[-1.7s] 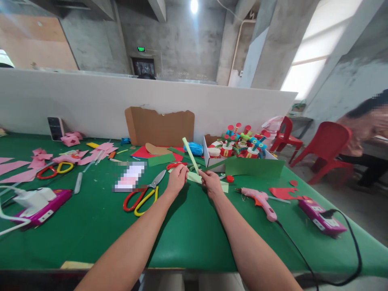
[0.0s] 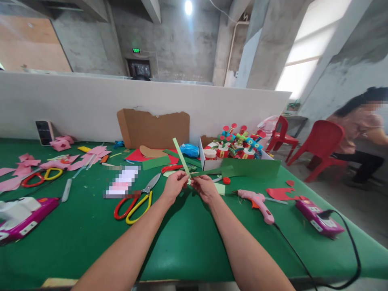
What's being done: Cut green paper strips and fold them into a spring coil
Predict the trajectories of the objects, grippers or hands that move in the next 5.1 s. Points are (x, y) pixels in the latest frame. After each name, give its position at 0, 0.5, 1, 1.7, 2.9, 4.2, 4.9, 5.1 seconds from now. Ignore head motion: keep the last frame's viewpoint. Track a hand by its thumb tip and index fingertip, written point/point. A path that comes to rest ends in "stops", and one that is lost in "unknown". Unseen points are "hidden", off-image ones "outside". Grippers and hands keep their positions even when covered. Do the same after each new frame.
joined light and dark green paper strips: (188, 172) (187, 173) (190, 170) (190, 169) (196, 169) (188, 171) (182, 168) (182, 168)
left hand: (192, 175)/(188, 179) (192, 176)/(189, 178) (191, 174)/(189, 175) (189, 173)/(188, 175) (192, 180)/(191, 174) (191, 174)/(188, 178) (186, 170)/(183, 173) (186, 170)/(183, 173)
right hand: (190, 174)/(193, 176) (189, 174)/(191, 176) (192, 171)/(192, 172) (188, 173)/(187, 174) (194, 169)/(195, 173) (191, 174)/(191, 179) (216, 162)/(215, 169) (210, 162)/(207, 174)

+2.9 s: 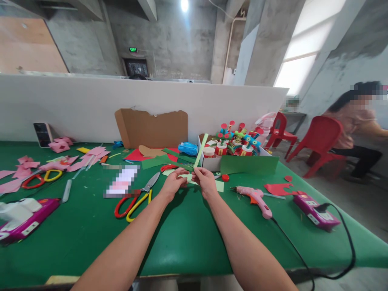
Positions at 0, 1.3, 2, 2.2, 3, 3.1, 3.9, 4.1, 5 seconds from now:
joined light and dark green paper strips: (195, 167) (187, 169) (181, 167) (181, 167) (186, 170) (186, 169) (190, 171) stops
left hand: (191, 177)/(190, 172) (190, 172)/(187, 176) (185, 168)/(182, 172) (185, 168)/(182, 171) (188, 174)/(185, 176) (188, 173)/(185, 174) (192, 176)/(188, 181) (191, 173)/(185, 179) (191, 174)/(187, 175)
right hand: (193, 167)/(193, 171) (190, 172)/(190, 176) (215, 160)/(214, 166) (209, 160)/(205, 172) (187, 179)/(189, 187) (189, 176)/(192, 184) (189, 173)/(190, 177) (187, 174)/(190, 176) (188, 172)/(190, 173)

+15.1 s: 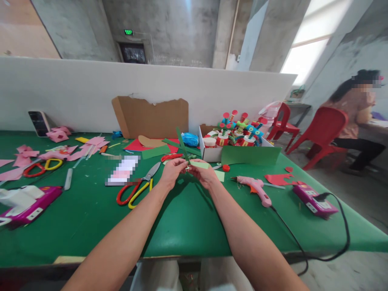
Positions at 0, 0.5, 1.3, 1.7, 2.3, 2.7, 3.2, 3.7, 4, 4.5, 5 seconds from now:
joined light and dark green paper strips: (190, 162) (187, 163) (187, 159) (188, 160) (188, 160) (188, 161) (189, 161) (200, 156) (194, 160) (190, 160) (187, 160)
left hand: (191, 162)/(188, 164) (191, 162)/(189, 164) (190, 160)/(188, 163) (191, 161)/(188, 165) (190, 161)/(188, 164) (190, 160)/(187, 165) (190, 160)/(187, 164) (169, 149)/(166, 156) (186, 155)/(184, 158) (191, 160)/(190, 164) (191, 161)/(188, 165)
right hand: (189, 162)/(191, 162) (188, 160)/(190, 161) (188, 160)/(191, 161) (189, 160)/(189, 163) (188, 161)/(190, 163) (188, 160)/(191, 163) (189, 160)/(190, 163) (201, 155)/(201, 158) (193, 157)/(196, 160) (189, 160)/(193, 161) (187, 163)/(190, 163)

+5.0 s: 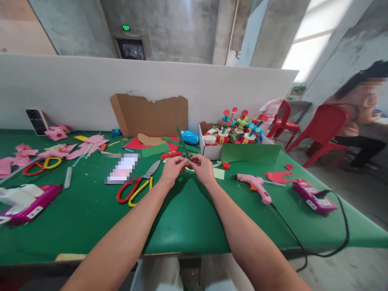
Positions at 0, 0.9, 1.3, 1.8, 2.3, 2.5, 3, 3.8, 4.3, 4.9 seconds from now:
joined light and dark green paper strips: (187, 158) (200, 153) (200, 152) (192, 155) (186, 155) (184, 155) (186, 156) (188, 157) (195, 155) (195, 155)
left hand: (191, 159)/(188, 163) (183, 150)/(186, 161) (197, 172)/(194, 174) (192, 161)/(190, 161) (187, 156)/(185, 159) (185, 155)/(183, 159) (187, 156)/(184, 161) (190, 158)/(186, 162) (188, 164)/(189, 163) (194, 164)/(193, 168)
right hand: (187, 161)/(190, 161) (200, 152)/(203, 154) (199, 152)/(203, 153) (193, 154)/(195, 155) (188, 158)/(190, 155) (191, 159)/(191, 158) (192, 160)/(191, 161) (189, 155)/(189, 158) (194, 153)/(196, 157) (195, 153)/(197, 157)

